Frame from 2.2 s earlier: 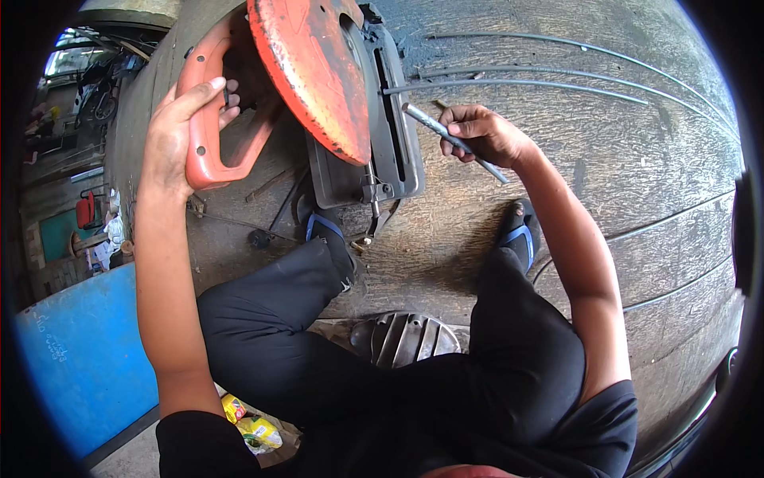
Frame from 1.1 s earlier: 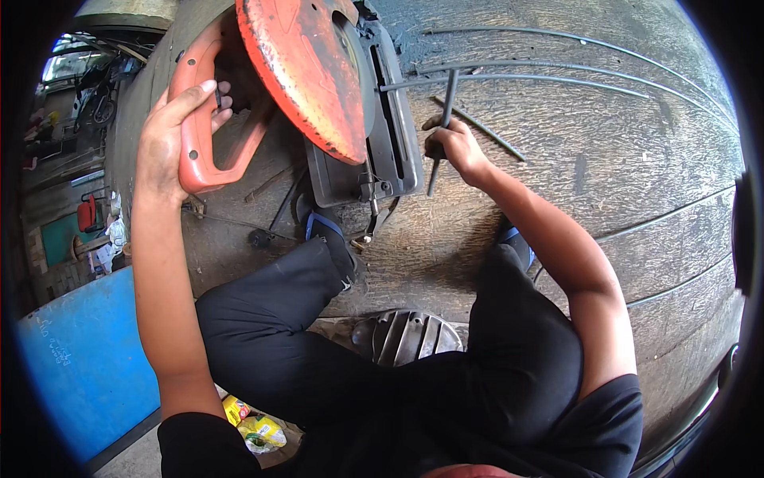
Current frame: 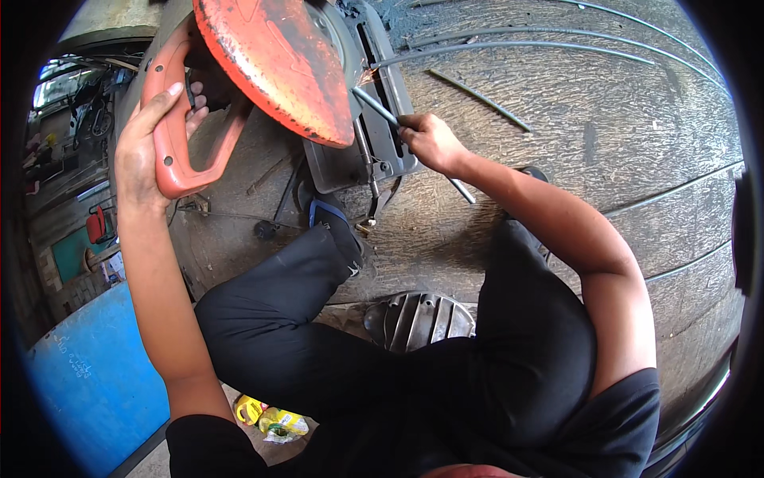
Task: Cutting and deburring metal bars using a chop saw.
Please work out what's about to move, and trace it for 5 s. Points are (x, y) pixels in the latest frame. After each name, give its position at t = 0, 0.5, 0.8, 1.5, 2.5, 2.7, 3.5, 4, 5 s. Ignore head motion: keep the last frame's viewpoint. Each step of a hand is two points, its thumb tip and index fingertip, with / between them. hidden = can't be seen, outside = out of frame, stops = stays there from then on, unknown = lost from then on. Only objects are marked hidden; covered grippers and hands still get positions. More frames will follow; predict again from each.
right hand: (403, 133)/(397, 130) (396, 136)/(397, 134) (399, 133)/(395, 128) (399, 125)/(394, 131) (392, 128)/(380, 143) (391, 129)/(382, 143) (389, 131)/(397, 140) (389, 133)/(395, 137) (404, 114)/(390, 132)

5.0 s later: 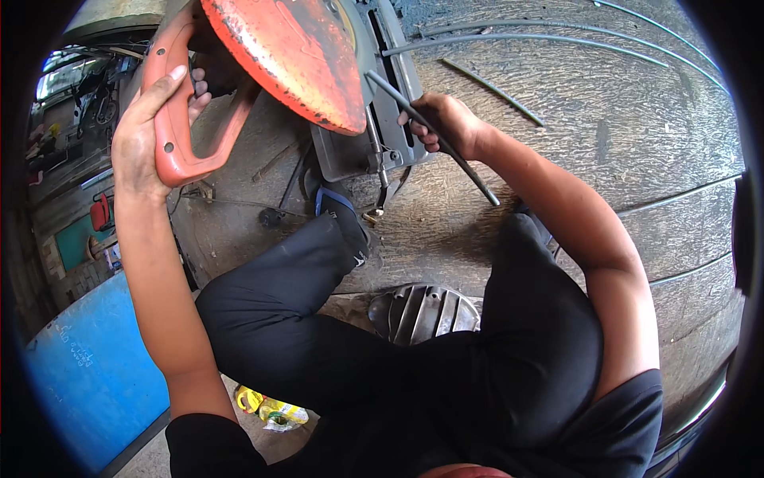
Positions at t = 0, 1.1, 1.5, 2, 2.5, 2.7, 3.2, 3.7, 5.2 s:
short grey metal rod: (434, 133) (423, 141) (420, 141) (423, 133) (418, 142) (417, 141) (414, 144) (420, 142) (444, 92)
right hand: (416, 102)/(402, 121) (398, 116)/(397, 132) (396, 124)/(400, 123) (414, 104)/(402, 122) (396, 116)/(392, 131) (396, 118)/(396, 133) (394, 123)/(400, 129) (408, 108)/(397, 126) (417, 80)/(422, 96)

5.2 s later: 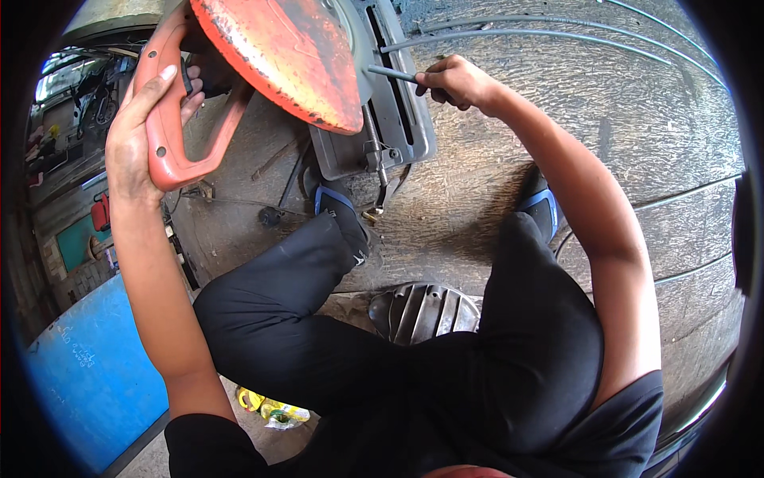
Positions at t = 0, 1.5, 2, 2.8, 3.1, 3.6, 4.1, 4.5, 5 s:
short grey metal rod: (444, 88) (447, 80) (458, 56) (456, 67) (445, 101) (434, 111) (436, 114) (437, 109) (427, 126)
right hand: (416, 77)/(421, 93) (415, 73)/(420, 78) (418, 61)/(422, 57) (420, 68)/(424, 65) (421, 90)/(421, 97) (414, 101)/(408, 97) (415, 105)/(409, 98) (419, 101)/(411, 101) (407, 109)/(402, 118)

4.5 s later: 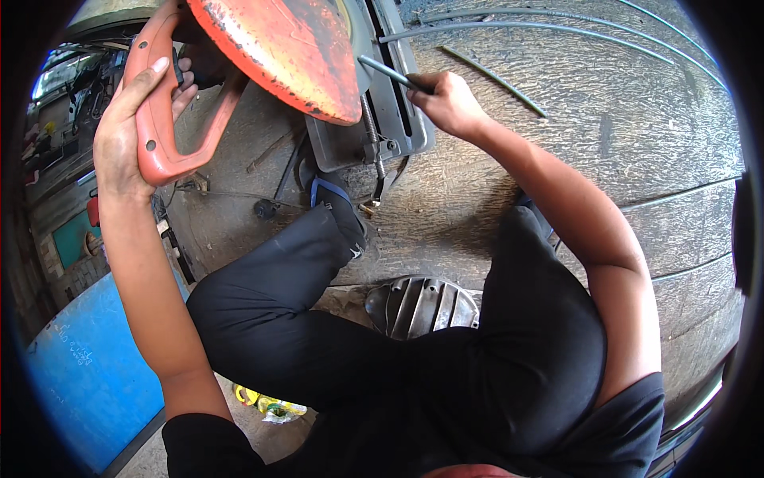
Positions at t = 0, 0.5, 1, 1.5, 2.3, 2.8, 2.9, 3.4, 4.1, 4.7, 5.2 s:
short grey metal rod: (437, 100) (426, 117) (417, 123) (447, 89) (458, 47) (460, 46) (460, 45) (462, 43) (451, 79) (441, 82) (444, 94)
right hand: (418, 92)/(410, 92) (406, 100)/(400, 109) (397, 107)/(398, 103) (419, 83)/(419, 77) (415, 52)/(407, 34) (417, 53)/(406, 36) (417, 53)/(405, 35) (419, 55)/(403, 36) (421, 61)/(419, 75) (409, 73)/(410, 70) (421, 82)/(417, 89)

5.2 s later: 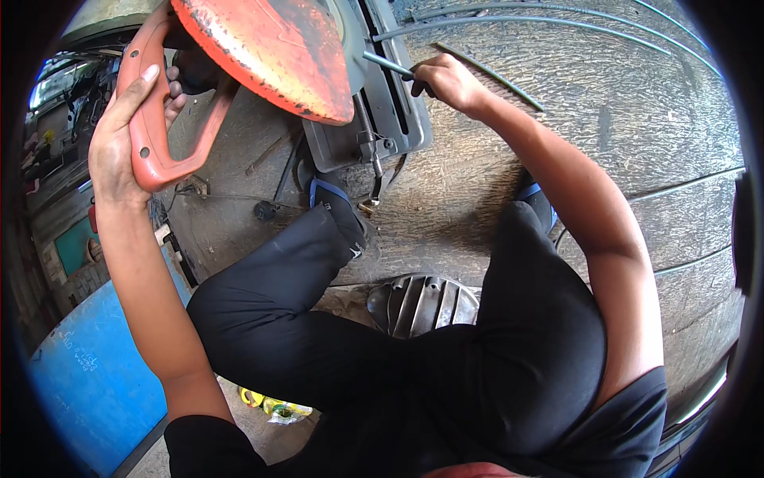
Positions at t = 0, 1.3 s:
short grey metal rod: (439, 91) (455, 48)
right hand: (415, 79)/(412, 86) (422, 47)/(413, 41)

